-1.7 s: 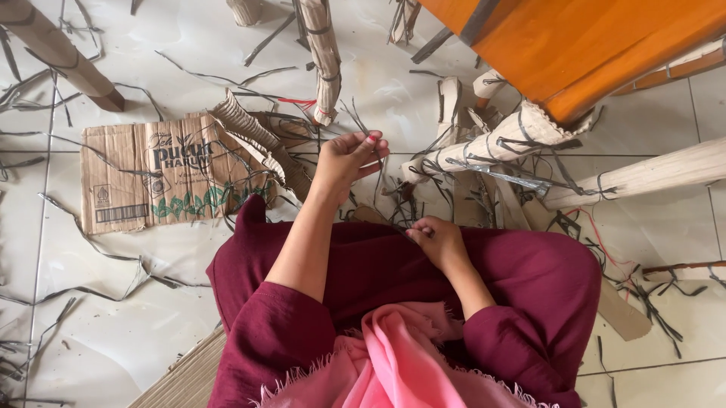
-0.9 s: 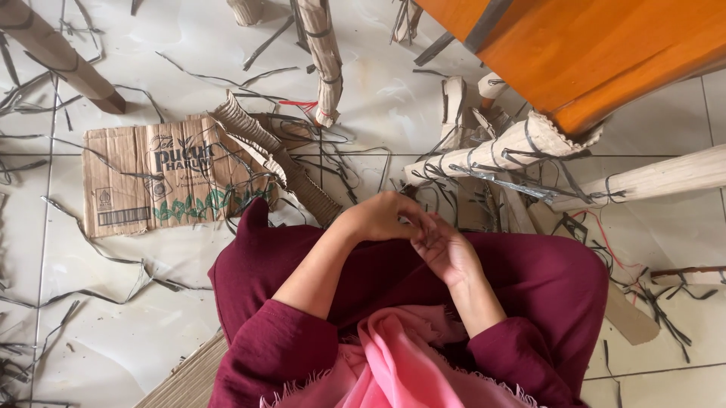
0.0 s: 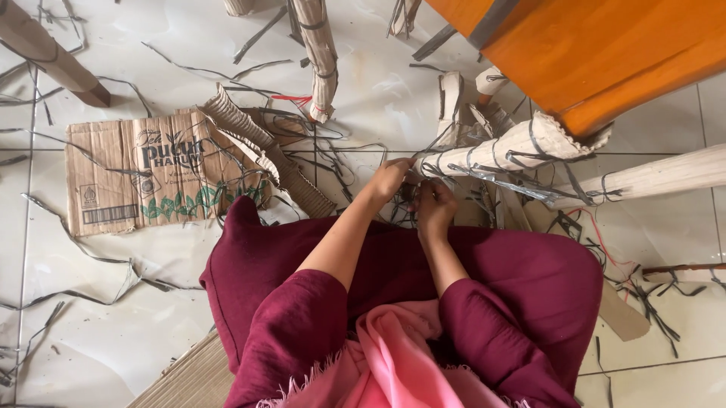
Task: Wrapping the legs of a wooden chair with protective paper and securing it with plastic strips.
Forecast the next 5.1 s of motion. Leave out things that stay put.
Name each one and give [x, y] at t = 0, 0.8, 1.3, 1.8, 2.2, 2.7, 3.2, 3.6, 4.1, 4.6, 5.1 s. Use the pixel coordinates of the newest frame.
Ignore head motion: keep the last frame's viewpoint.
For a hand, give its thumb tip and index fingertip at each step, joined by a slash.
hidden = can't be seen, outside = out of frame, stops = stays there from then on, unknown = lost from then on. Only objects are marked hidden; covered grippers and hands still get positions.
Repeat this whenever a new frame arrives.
dark grey plastic tying strip: [411, 188] [407, 183] [409, 179] [406, 196] [408, 207] [405, 206] [402, 199] [408, 202] [410, 207] stops
left hand: [410, 165]/[421, 160] [392, 145]/[402, 147] [387, 157]/[397, 157] [400, 195]/[395, 192] [416, 209]/[413, 209] [400, 214]/[397, 212] [393, 192]/[390, 193] [408, 200]/[407, 192] [405, 199]/[411, 190] [409, 202]/[406, 206] [401, 179]/[403, 186]
right hand: [427, 182]/[418, 186] [412, 200]/[412, 203] [445, 181]/[437, 186] [416, 199]/[413, 200] [415, 210]/[410, 213] [414, 206]/[406, 197] [405, 209]/[404, 211] [407, 218]/[405, 221] [415, 224]/[414, 225] [427, 232]/[423, 230] [410, 254]/[405, 254]

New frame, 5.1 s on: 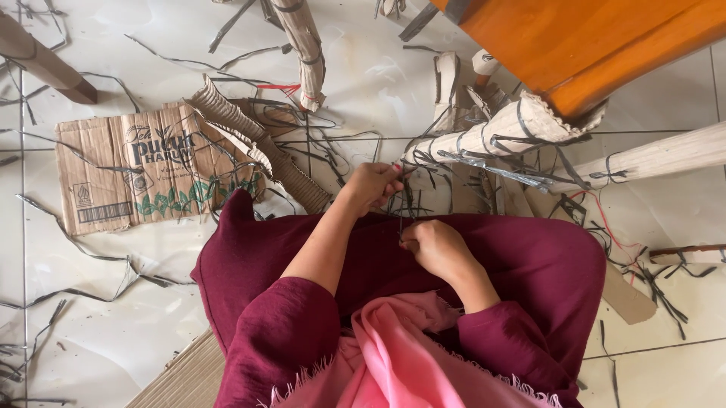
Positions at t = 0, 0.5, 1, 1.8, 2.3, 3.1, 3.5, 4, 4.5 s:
dark grey plastic tying strip: [405, 199] [409, 198] [404, 188] [406, 189] [406, 190] [407, 190] [404, 185] stops
left hand: [398, 167]/[400, 174] [400, 185]/[403, 189] [398, 189]/[398, 198] [398, 192]/[401, 193] [396, 193]/[400, 196] [397, 194]/[400, 196] [399, 193]/[399, 195] [396, 193]/[401, 195] [375, 171]/[385, 180]
right hand: [408, 244]/[402, 244] [422, 209]/[420, 207] [405, 178]/[408, 179] [415, 175]/[412, 190] [415, 188]/[423, 181] [412, 197]/[409, 194] [407, 180]/[414, 182] [405, 176]/[413, 194] [443, 173]/[439, 187]

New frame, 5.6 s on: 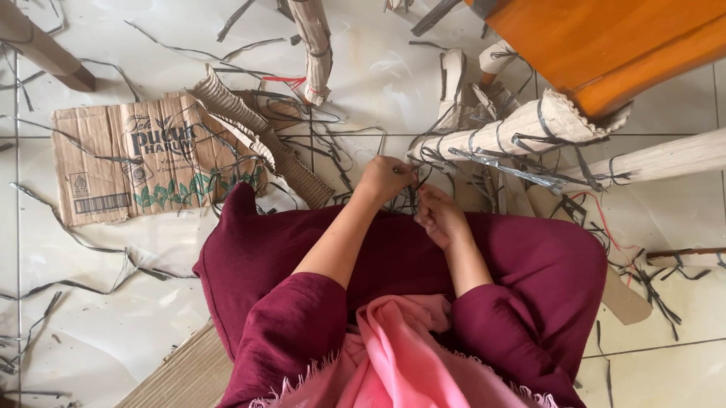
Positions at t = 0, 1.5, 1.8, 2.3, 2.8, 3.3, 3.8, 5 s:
left hand: [409, 174]/[407, 172] [406, 172]/[408, 171] [408, 174]/[412, 170] [413, 178]/[407, 169] [407, 178]/[407, 171] [410, 175]/[401, 173] [409, 179]/[406, 177] [395, 169]/[391, 167]
right hand: [424, 189]/[421, 190] [421, 193]/[414, 193] [420, 198]/[414, 193] [417, 191]/[417, 184] [414, 180]/[415, 178] [417, 182]/[416, 177] [416, 174]/[416, 172] [429, 174]/[432, 178]

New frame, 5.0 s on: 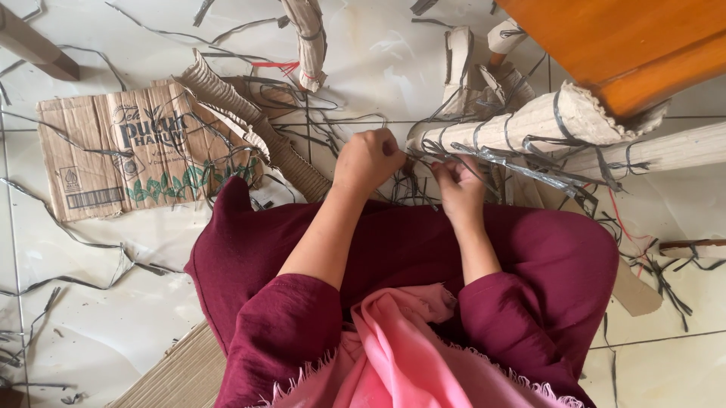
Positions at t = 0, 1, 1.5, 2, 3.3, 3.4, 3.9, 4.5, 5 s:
dark grey plastic tying strip: [413, 163] [401, 183] [407, 169] [427, 166] [405, 166] [405, 167] [411, 171] stops
left hand: [396, 159]/[392, 157] [387, 220]/[400, 217] [377, 162]/[388, 145] [430, 165]/[415, 117] [385, 171]/[394, 170] [382, 178]/[395, 180] [405, 192]/[406, 194] [411, 181]/[418, 183] [409, 171]/[402, 169]
right hand: [431, 163]/[435, 168] [408, 205]/[403, 181] [480, 184]/[473, 190] [450, 155]/[444, 150] [426, 164]/[414, 172] [431, 165]/[421, 159] [418, 177]/[418, 175] [420, 184]/[421, 170] [415, 179]/[422, 177]

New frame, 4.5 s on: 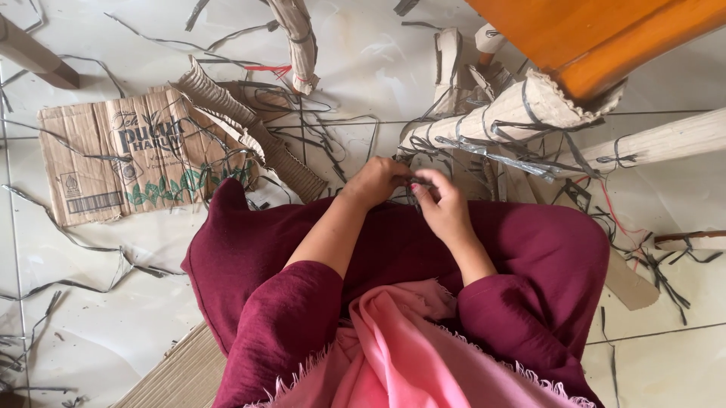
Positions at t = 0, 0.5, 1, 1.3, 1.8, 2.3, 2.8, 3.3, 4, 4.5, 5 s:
left hand: [405, 182]/[411, 184] [403, 172]/[396, 171] [396, 166]/[394, 166] [392, 160]/[392, 156] [390, 186]/[386, 181] [376, 152]/[388, 154] [396, 170]/[391, 178] [404, 170]/[399, 168] [412, 171]/[411, 176] [411, 177]/[407, 177] [415, 177]/[406, 179]
right hand: [413, 185]/[413, 171] [408, 180]/[415, 178] [408, 181]/[396, 182] [410, 191]/[402, 189] [405, 199]/[400, 191] [442, 161]/[444, 156] [437, 157]/[441, 153] [437, 187]/[432, 182] [412, 194]/[411, 191] [419, 172]/[411, 191] [416, 171]/[416, 177]

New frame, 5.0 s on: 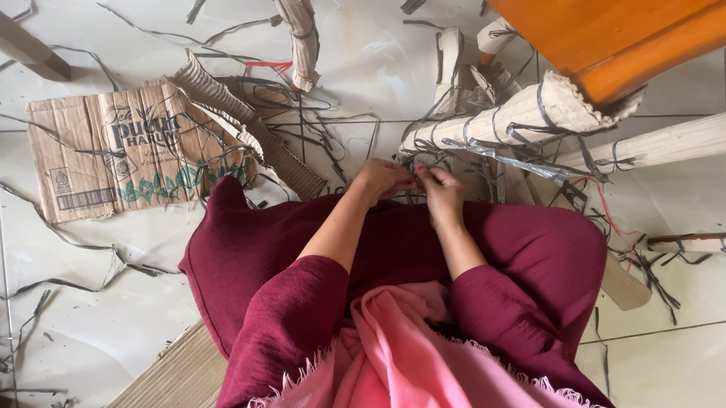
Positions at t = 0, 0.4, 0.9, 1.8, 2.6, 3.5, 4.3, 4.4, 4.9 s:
dark grey plastic tying strip: [413, 172] [408, 172] [406, 172] [406, 171] [405, 158] [398, 143] [410, 141] [415, 152] [419, 152]
left hand: [416, 173]/[406, 174] [410, 178]/[405, 177] [410, 183]/[404, 180] [407, 178]/[402, 183] [378, 162]/[369, 146] [396, 160]/[385, 147] [418, 149]/[410, 140] [422, 159]/[420, 142] [416, 160]/[433, 147]
right hand: [418, 166]/[417, 173] [409, 173]/[414, 165] [410, 170]/[409, 170] [413, 172]/[414, 168] [436, 155]/[441, 150] [393, 152]/[397, 136] [399, 140]/[397, 132] [409, 140]/[407, 131] [402, 159]/[422, 151]

